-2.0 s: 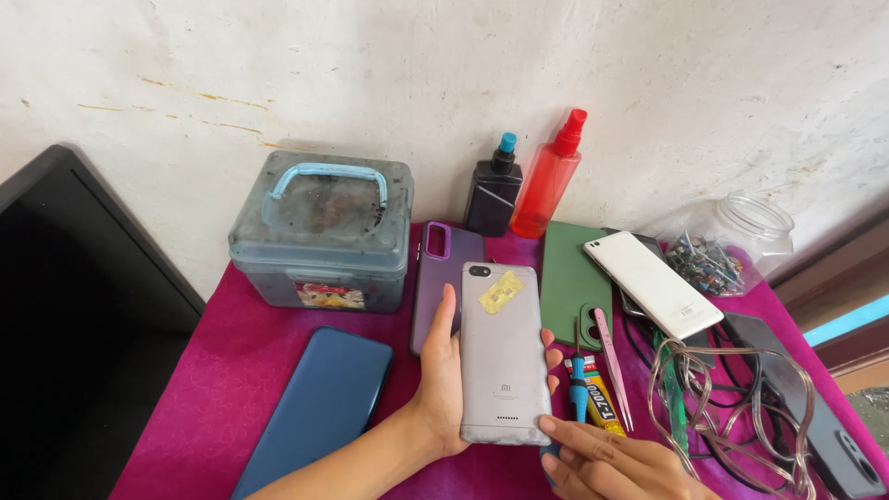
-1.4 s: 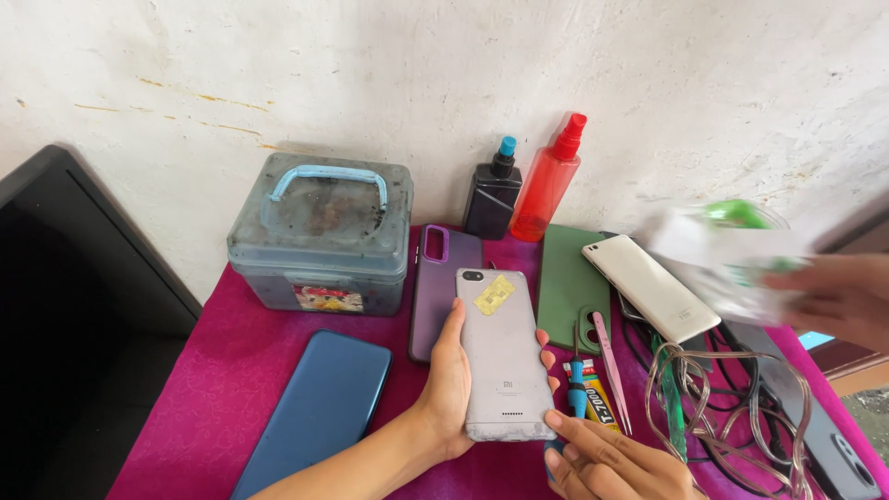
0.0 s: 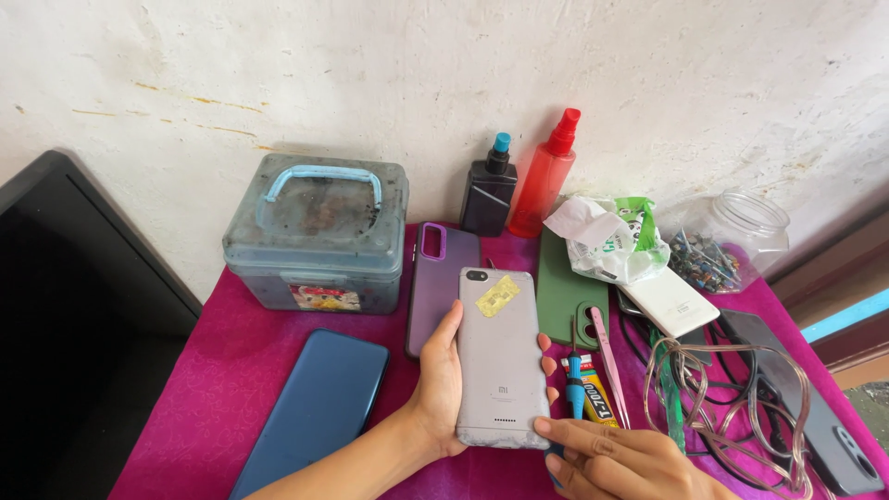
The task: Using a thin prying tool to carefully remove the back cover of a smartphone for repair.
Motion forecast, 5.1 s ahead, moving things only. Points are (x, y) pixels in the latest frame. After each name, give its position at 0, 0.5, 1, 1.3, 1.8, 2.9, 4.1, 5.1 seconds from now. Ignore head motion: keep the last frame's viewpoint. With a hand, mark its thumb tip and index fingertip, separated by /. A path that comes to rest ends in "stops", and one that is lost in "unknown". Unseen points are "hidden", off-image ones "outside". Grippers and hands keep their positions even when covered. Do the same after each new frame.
left hand: (463, 298)/(540, 323) (457, 298)/(537, 323) (458, 294)/(537, 316) (474, 305)/(544, 332) (454, 295)/(548, 333) (502, 325)/(531, 337) (517, 339)/(539, 354) (553, 381)/(521, 326)
right hand: (554, 467)/(569, 467) (557, 460)/(571, 460) (556, 461)/(568, 455) (572, 460)/(575, 458) (570, 476)/(568, 470) (562, 465)/(567, 468) (547, 475)/(544, 470) (555, 461)/(568, 464)

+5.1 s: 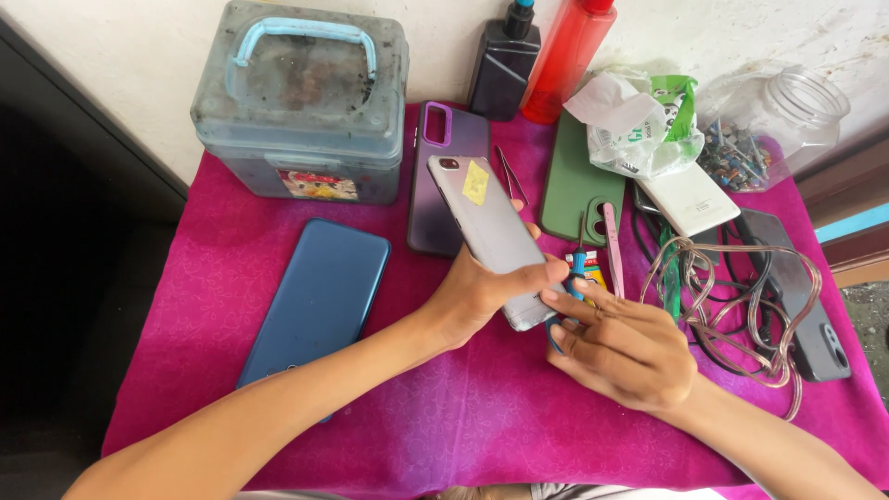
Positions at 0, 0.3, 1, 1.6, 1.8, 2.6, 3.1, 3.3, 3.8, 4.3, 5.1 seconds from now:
silver smartphone with yellow sticker: (495, 239) (500, 238) (499, 246) (497, 248) (501, 247) (497, 246) (498, 248) (495, 249) (505, 251) (519, 273) (506, 258)
thin blue prying pick: (551, 331) (561, 336) (569, 337) (588, 328) (585, 326) (586, 324) (585, 331) (584, 330) hidden hidden hidden
left hand: (556, 270)/(526, 214) (569, 285)/(531, 238) (566, 304)/(524, 227) (559, 318)/(553, 250) (559, 328)/(556, 254) (556, 313)/(564, 254) (562, 323)/(551, 255) (559, 323)/(550, 258) (558, 319)/(567, 249) (564, 370)/(559, 337) (566, 337)/(552, 221)
right hand: (548, 343)/(561, 346) (557, 351)/(568, 344) (562, 357)/(578, 348) (585, 348)/(598, 340) (587, 355)/(599, 348) (579, 336)/(594, 329) (582, 347)/(590, 338) (573, 349)/(591, 337) (621, 319)/(606, 292) (574, 349)/(555, 294) (577, 333)/(577, 252)

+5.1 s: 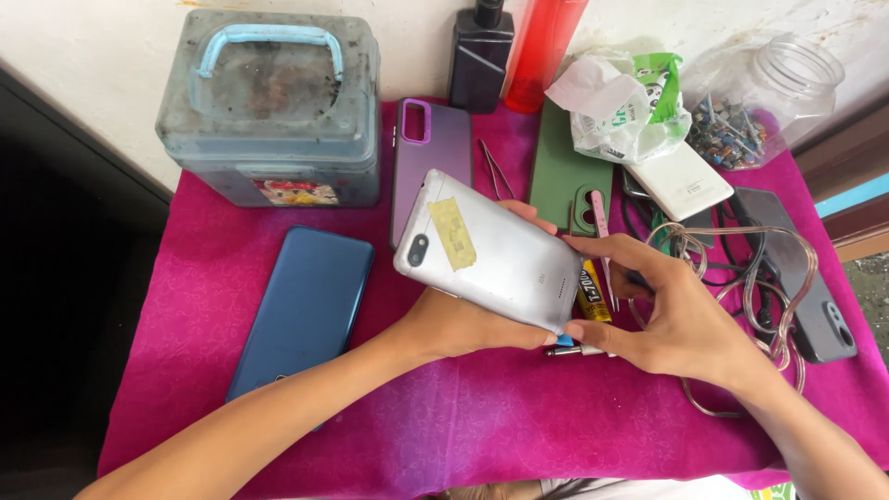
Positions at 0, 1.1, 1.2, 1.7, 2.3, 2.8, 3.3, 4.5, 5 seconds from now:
silver smartphone with yellow sticker: (492, 257) (521, 256) (513, 247) (488, 247) (491, 246) (505, 255) (504, 264) (495, 256) (499, 266)
left hand: (553, 335)/(534, 217) (547, 297)/(550, 254) (553, 299)/(559, 247) (561, 296)/(539, 245) (548, 335)/(531, 247) (556, 346)/(541, 257) (556, 344)/(522, 218) (559, 362)/(550, 272) (550, 335)/(539, 222)
right hand: (568, 328)/(565, 246) (544, 301)/(580, 275) (545, 304)/(579, 279) (537, 343)/(534, 311) (565, 331)/(547, 279) (569, 348)/(542, 283) (567, 355)/(550, 297) (559, 354)/(523, 308) (558, 356)/(528, 292)

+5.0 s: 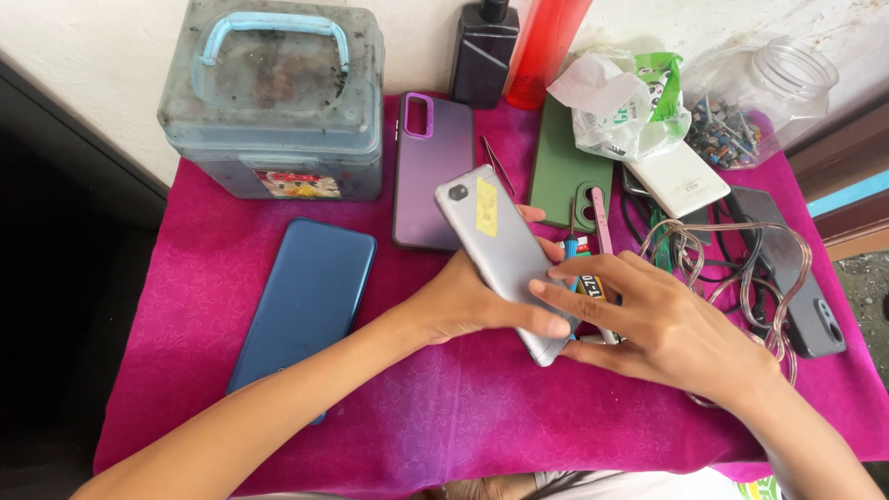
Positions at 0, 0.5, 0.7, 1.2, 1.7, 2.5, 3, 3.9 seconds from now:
silver smartphone with yellow sticker: (506, 260) (482, 239) (488, 240) (484, 240) (506, 246) (517, 244) (505, 240) (505, 249)
left hand: (557, 328)/(544, 217) (549, 299)/(504, 194) (556, 312)/(508, 198) (553, 275)/(505, 190) (554, 293)/(491, 186) (565, 321)/(505, 210) (560, 324)/(495, 180) (549, 320)/(553, 233)
right hand: (563, 349)/(536, 286) (551, 342)/(562, 245) (549, 347)/(563, 250) (538, 347)/(538, 285) (591, 323)/(571, 282) (587, 330)/(563, 280) (571, 329)/(555, 285) (639, 302)/(595, 293)

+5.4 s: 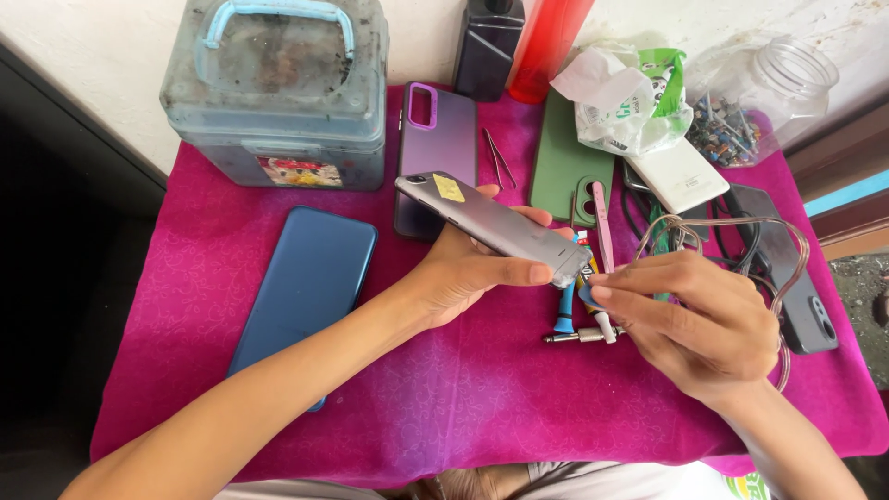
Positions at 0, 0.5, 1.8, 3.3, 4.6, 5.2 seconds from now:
silver smartphone with yellow sticker: (492, 226) (494, 227) (489, 233) (509, 236) (522, 274) (531, 292)
left hand: (543, 273)/(522, 211) (554, 279)/(548, 228) (535, 280)/(504, 218) (545, 255)/(530, 205) (550, 293)/(539, 174) (535, 271)/(544, 208)
right hand: (622, 300)/(598, 295) (593, 318)/(600, 314) (591, 312)/(613, 319) (564, 333)/(544, 268) (529, 393)/(541, 268) (569, 417)/(539, 301)

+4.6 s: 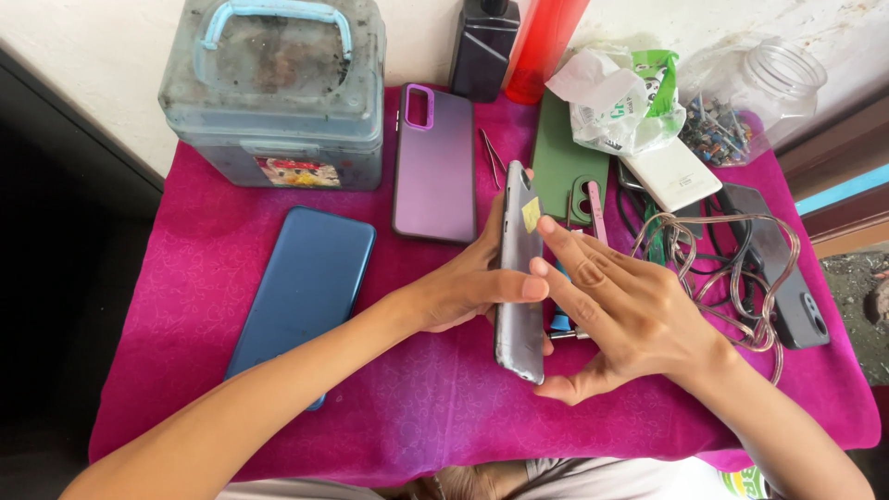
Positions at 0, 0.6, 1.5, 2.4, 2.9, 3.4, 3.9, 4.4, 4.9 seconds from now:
silver smartphone with yellow sticker: (521, 269) (530, 287) (535, 252) (536, 232) (536, 230) (533, 227) (541, 233) (545, 234) (543, 241)
left hand: (548, 287)/(536, 171) (534, 265)/(541, 205) (486, 190)/(537, 191) (533, 286)/(533, 194) (524, 276)/(526, 184) (519, 267)/(524, 189) (515, 271)/(521, 188) (511, 272)/(522, 204) (508, 279)/(513, 207)
right hand: (528, 387)/(539, 262) (569, 410)/(538, 296) (511, 322)/(518, 251) (523, 291)/(520, 182) (527, 279)/(523, 183) (525, 271)/(525, 187) (542, 279)/(536, 194) (530, 234)/(500, 169) (524, 249)/(478, 202)

